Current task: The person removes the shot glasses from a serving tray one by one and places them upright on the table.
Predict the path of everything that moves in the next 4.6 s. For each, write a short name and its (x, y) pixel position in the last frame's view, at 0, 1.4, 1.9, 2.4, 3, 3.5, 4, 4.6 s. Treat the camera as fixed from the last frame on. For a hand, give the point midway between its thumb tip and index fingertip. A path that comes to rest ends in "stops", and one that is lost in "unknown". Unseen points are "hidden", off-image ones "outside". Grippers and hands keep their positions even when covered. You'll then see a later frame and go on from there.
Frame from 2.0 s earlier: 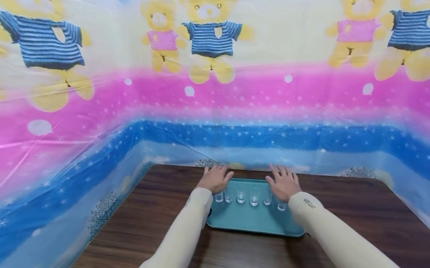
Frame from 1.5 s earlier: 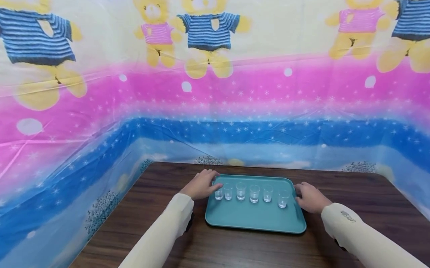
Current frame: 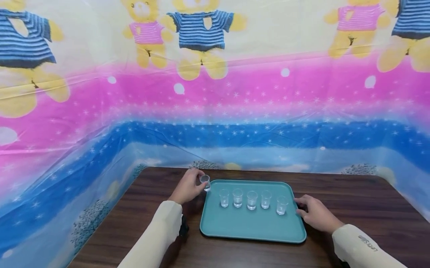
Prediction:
clear shot glass: (224, 199) (224, 199) (224, 199) (224, 199) (224, 199) (225, 200) (220, 195) (199, 186)
left hand: (203, 178) (199, 171) (204, 178) (216, 189) (220, 191) (221, 191) (216, 187) (196, 180)

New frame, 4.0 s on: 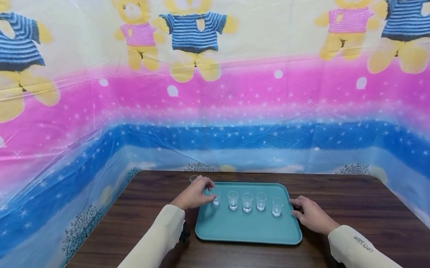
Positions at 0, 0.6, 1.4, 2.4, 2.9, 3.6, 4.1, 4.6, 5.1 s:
clear shot glass: (216, 197) (194, 188) stops
clear shot glass: (233, 200) (233, 200) (233, 200) (233, 200) (233, 200) (233, 200) (233, 201) (217, 198) (199, 196)
left hand: (211, 189) (191, 183) (189, 184) (206, 183) (218, 188) (229, 193) (229, 193) (214, 189) (196, 189)

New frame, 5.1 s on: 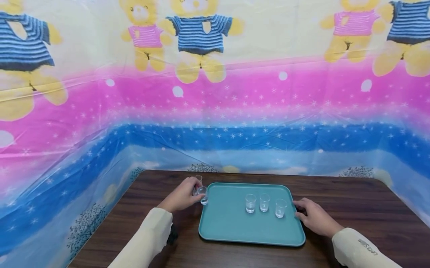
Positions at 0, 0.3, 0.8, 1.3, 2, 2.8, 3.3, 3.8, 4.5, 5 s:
clear shot glass: (203, 196) (196, 197) stops
clear shot glass: (251, 203) (251, 203) (251, 203) (251, 203) (251, 203) (251, 203) (248, 204) (237, 202) (202, 198) (191, 204)
left hand: (200, 189) (193, 190) (190, 190) (200, 186) (232, 191) (246, 195) (244, 196) (233, 193) (198, 191) (188, 197)

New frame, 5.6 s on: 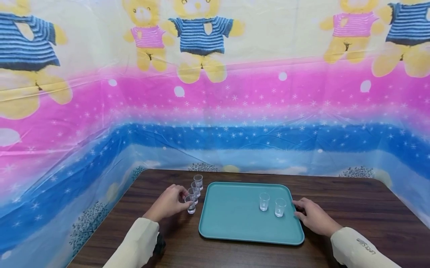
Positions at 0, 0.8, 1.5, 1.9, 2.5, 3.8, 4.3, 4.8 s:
clear shot glass: (264, 202) (264, 202) (264, 202) (264, 202) (264, 202) (262, 204) (247, 203) (234, 204)
left hand: (187, 197) (207, 193) (239, 194) (253, 193) (260, 193) (258, 195) (245, 193) (232, 195)

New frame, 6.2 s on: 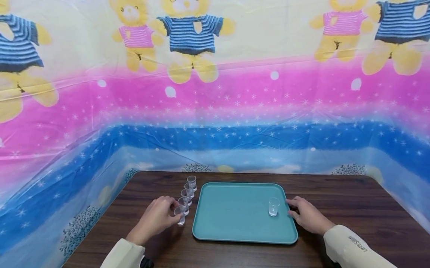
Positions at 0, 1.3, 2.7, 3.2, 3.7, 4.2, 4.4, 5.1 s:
clear shot glass: (273, 207) (273, 207) (273, 207) (274, 208) (274, 209) (261, 207) (257, 206) (230, 209)
left hand: (179, 208) (207, 201) (263, 201) (271, 200) (271, 200) (260, 198) (255, 198) (230, 201)

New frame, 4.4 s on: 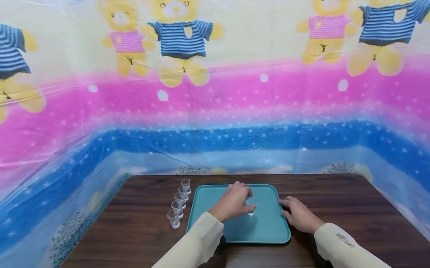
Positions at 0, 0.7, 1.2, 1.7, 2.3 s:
clear shot glass: (251, 207) (224, 210) (210, 215) (191, 221) (169, 230)
left hand: (248, 199) (223, 203) (208, 207) (188, 214) (167, 223)

